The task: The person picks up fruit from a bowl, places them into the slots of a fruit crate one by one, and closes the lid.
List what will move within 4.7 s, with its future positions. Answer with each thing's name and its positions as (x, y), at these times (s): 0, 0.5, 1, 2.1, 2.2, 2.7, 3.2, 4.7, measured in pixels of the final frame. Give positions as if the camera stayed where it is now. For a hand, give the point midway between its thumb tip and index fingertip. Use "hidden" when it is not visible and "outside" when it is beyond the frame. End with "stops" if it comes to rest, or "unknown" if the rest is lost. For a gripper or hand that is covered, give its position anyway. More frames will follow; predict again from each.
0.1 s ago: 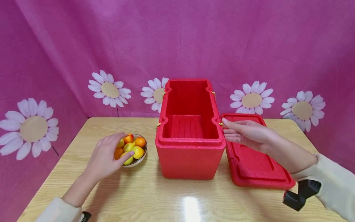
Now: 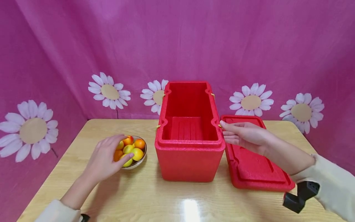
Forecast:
round yellow fruit: (127, 161) (127, 161) (127, 161) (126, 161) (126, 161) (126, 161) (126, 161) (136, 131)
left hand: (134, 145) (134, 146) (134, 153) (133, 159) (134, 159) (134, 159) (133, 158) (143, 129)

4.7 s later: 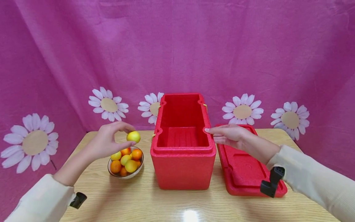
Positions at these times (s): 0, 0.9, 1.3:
round yellow fruit: (133, 138) (163, 106) (177, 90)
left hand: (139, 137) (165, 103) (179, 88)

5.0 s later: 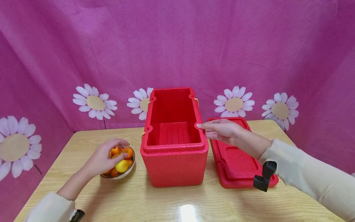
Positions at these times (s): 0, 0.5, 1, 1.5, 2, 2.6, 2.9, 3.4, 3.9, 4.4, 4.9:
yellow lemon: (122, 166) (122, 166) (122, 166) (121, 165) (122, 159) (132, 144) (132, 139) (134, 127) (135, 118) (141, 109) (159, 93)
left hand: (133, 148) (131, 163) (130, 164) (130, 163) (133, 156) (139, 143) (140, 138) (140, 127) (141, 117) (146, 107) (162, 91)

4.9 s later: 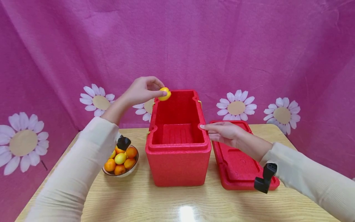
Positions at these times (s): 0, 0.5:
yellow lemon: (164, 94) (183, 82)
left hand: (168, 93) (185, 80)

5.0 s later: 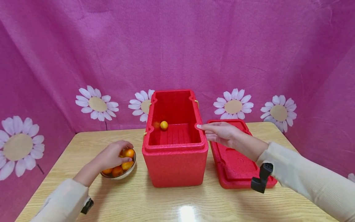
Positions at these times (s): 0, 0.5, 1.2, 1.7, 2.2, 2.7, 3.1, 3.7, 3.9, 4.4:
round orange-red fruit: (129, 154) (128, 153) (130, 151) (129, 146) (128, 141) (130, 130) (133, 119) (147, 99) (153, 95) (170, 85)
left hand: (136, 152) (136, 152) (137, 149) (135, 144) (134, 138) (136, 129) (139, 118) (153, 100) (159, 95) (173, 86)

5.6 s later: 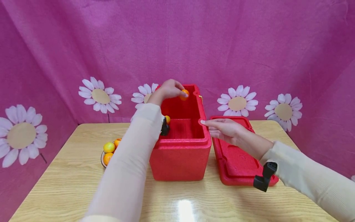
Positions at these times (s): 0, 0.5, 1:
round orange-red fruit: (184, 94) (187, 123) (187, 123)

